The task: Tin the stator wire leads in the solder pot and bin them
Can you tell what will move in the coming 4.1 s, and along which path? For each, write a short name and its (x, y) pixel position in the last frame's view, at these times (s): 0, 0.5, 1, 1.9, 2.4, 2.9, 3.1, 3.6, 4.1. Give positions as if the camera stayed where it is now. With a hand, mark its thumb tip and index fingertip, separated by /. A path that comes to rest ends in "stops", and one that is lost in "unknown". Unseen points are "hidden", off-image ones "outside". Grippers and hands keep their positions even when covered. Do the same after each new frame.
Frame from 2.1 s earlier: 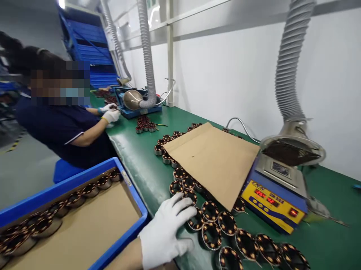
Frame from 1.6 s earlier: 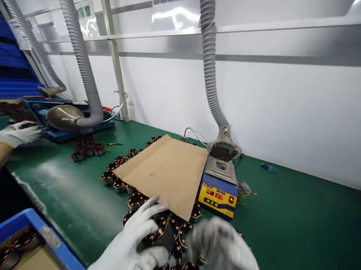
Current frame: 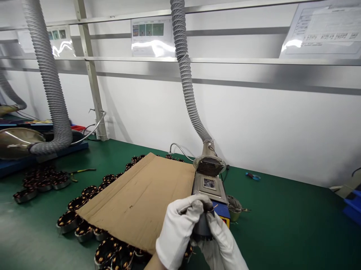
black stator with copper windings: (202, 222) (197, 225) (212, 224) (206, 234) (211, 231) (203, 232) (206, 232) stops
left hand: (202, 198)/(206, 199) (189, 199)/(189, 191) (214, 237)/(213, 206) (202, 201)/(202, 192) (199, 205)/(198, 195) (198, 208)/(192, 209) (198, 208)/(192, 200) (183, 194)/(179, 184) (194, 200)/(192, 195)
right hand: (208, 214)/(199, 212) (204, 214)/(191, 215) (217, 209)/(197, 218) (193, 233)/(209, 213) (198, 232)/(214, 217) (196, 233)/(209, 215) (197, 234)/(212, 216) (198, 229)/(212, 214) (196, 228)/(212, 214)

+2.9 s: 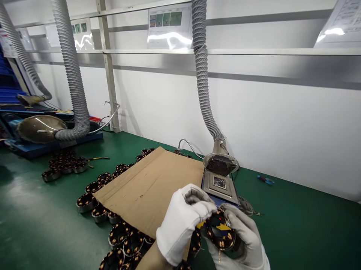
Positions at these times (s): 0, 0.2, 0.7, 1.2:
left hand: (215, 204)/(208, 205) (215, 204)/(208, 195) (201, 187)/(196, 177) (212, 196)/(208, 190)

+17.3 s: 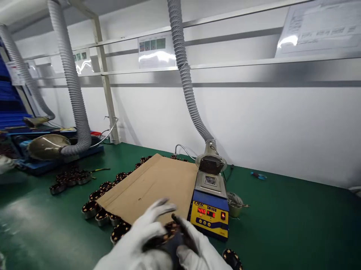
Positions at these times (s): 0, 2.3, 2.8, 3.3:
black stator with copper windings: (171, 242) hidden (215, 222) (222, 225)
left hand: (157, 257)/(164, 232) (194, 181)/(192, 183) (195, 186)/(197, 180) (204, 196)/(205, 187)

